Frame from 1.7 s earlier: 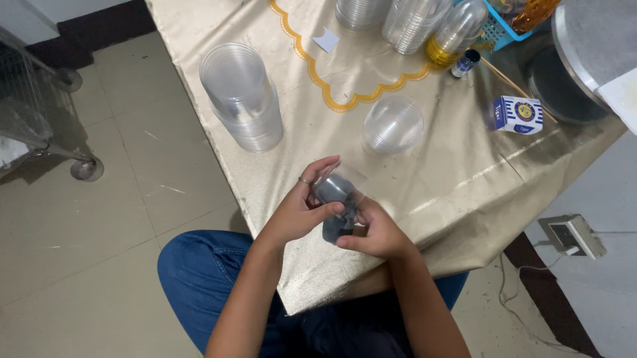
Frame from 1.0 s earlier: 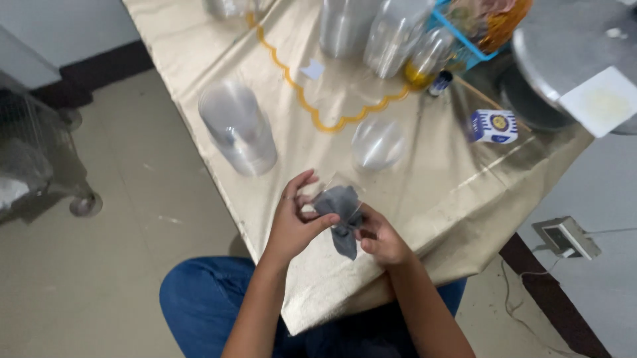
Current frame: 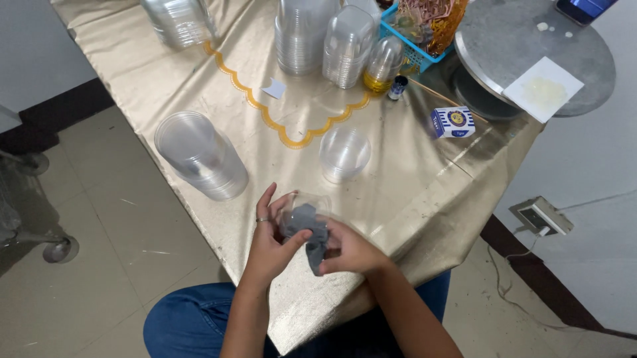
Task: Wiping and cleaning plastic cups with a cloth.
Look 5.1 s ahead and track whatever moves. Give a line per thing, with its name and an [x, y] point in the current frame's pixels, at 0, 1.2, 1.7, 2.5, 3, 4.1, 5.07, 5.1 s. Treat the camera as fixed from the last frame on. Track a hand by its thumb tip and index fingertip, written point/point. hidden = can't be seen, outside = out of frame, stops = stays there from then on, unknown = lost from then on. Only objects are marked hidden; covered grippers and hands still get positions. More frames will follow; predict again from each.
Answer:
grey cloth: [308, 232] [327, 225] [321, 226] [325, 226] [314, 226] [322, 221] [317, 233] [317, 233]
clear plastic cup: [301, 215] [314, 212] [314, 213] [309, 217] [304, 215] [312, 212] [314, 222] [314, 222]
left hand: [310, 232]/[274, 185] [317, 241]/[296, 192] [303, 232]/[292, 196] [308, 245]/[293, 196] [295, 231]/[285, 197] [301, 233]/[289, 196] [298, 231]/[297, 200] [298, 231]/[297, 201]
right hand: [319, 271]/[304, 225] [338, 237]/[326, 218] [314, 241]/[312, 227] [317, 235]/[313, 222] [337, 239]/[319, 216] [366, 206]/[317, 208] [340, 219]/[315, 228] [340, 219]/[315, 229]

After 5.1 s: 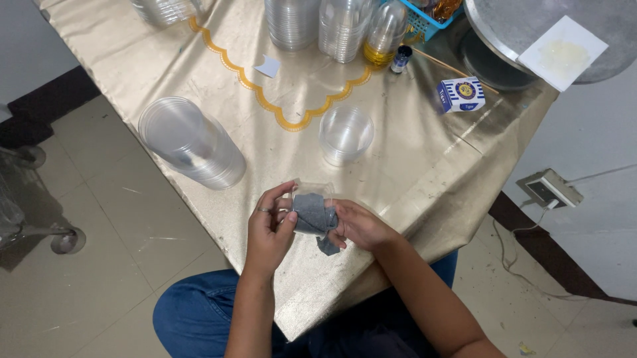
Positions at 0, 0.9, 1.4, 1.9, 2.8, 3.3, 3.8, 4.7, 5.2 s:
grey cloth: [316, 218] [318, 210] [318, 198] [324, 201] [326, 202] [329, 192] [324, 198] [326, 201] [321, 203]
clear plastic cup: [312, 207] [310, 203] [306, 195] [287, 192] [295, 199] [278, 200] [280, 198] [294, 204] [288, 204]
left hand: [296, 217]/[293, 185] [297, 212]/[291, 183] [294, 215]/[279, 177] [288, 212]/[261, 177] [312, 222]/[272, 180] [299, 216]/[254, 183] [299, 213]/[254, 181] [310, 224]/[282, 177] [300, 220]/[267, 187]
right hand: [338, 203]/[313, 213] [361, 194]/[319, 193] [363, 187]/[320, 183] [356, 197]/[340, 194] [331, 200]/[322, 182] [334, 194]/[326, 182] [337, 198]/[324, 185] [330, 213]/[324, 189] [321, 218]/[316, 183]

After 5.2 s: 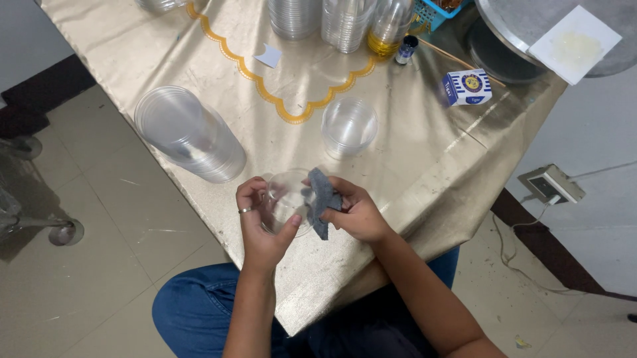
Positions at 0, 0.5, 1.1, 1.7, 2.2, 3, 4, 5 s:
grey cloth: [321, 199] [323, 194] [319, 201] [317, 200] [312, 207] [324, 249] stops
clear plastic cup: [289, 200] [292, 195] [292, 206] [296, 199] [283, 194] [344, 120] [353, 126] [350, 127]
left hand: [301, 216]/[266, 182] [317, 223]/[267, 174] [270, 214]/[268, 165] [307, 219]/[258, 170] [299, 212]/[245, 170] [356, 155]/[300, 86] [369, 156]/[320, 81] [367, 155]/[324, 90]
right hand: [322, 214]/[317, 178] [323, 205]/[320, 168] [334, 209]/[312, 172] [350, 196]/[313, 187] [335, 198]/[307, 189] [314, 216]/[327, 238] stops

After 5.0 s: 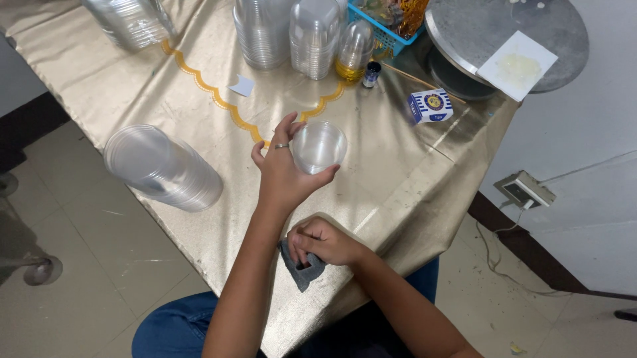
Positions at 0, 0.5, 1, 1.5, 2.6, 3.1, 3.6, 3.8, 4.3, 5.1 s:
clear plastic cup: [139, 156] [139, 156] [139, 156] [139, 156] [139, 156] [139, 156] [139, 156] [139, 156] [139, 156] [121, 157]
left hand: [336, 173]/[292, 115] [341, 173]/[294, 117] [341, 172]/[298, 123] [342, 172]/[298, 123] [341, 174]/[286, 120] [335, 168]/[334, 159] [335, 166]/[335, 157] [336, 166]/[336, 158] [338, 169]/[323, 134] [173, 145]/[34, 134]

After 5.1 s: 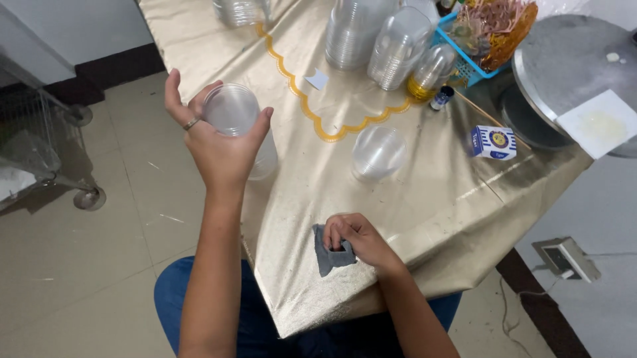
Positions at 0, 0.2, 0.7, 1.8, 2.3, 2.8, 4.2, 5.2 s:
grey cloth: [331, 254] [327, 250] [300, 215] [281, 168] [281, 166] [284, 167] [323, 220] [328, 222]
clear plastic cup: [231, 110] [229, 109] [241, 114] [240, 123] [241, 124] [213, 111] [320, 209] [323, 208]
left hand: [268, 113]/[173, 75] [266, 112]/[176, 75] [273, 115]/[215, 76] [271, 125]/[219, 78] [271, 129]/[216, 90] [252, 119]/[176, 77] [331, 225]/[314, 182] [338, 232]/[310, 181]
right hand: [338, 223]/[341, 247] [328, 220]/[329, 239] [281, 204]/[303, 166] [247, 176]/[275, 119] [250, 178]/[274, 119] [246, 177]/[280, 117] [342, 233]/[323, 217] [376, 223]/[329, 217]

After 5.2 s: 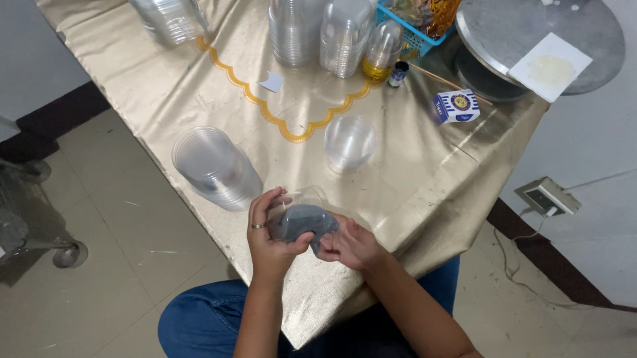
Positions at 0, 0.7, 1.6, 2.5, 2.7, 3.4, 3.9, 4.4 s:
left hand: [317, 234]/[278, 189] [300, 223]/[276, 191] [310, 228]/[278, 189] stops
right hand: [353, 215]/[307, 220] [301, 271]/[288, 235] [324, 248]/[299, 235] [336, 234]/[305, 228] [343, 224]/[303, 217] [346, 215]/[314, 219] [340, 219]/[314, 218] [328, 234]/[309, 234]

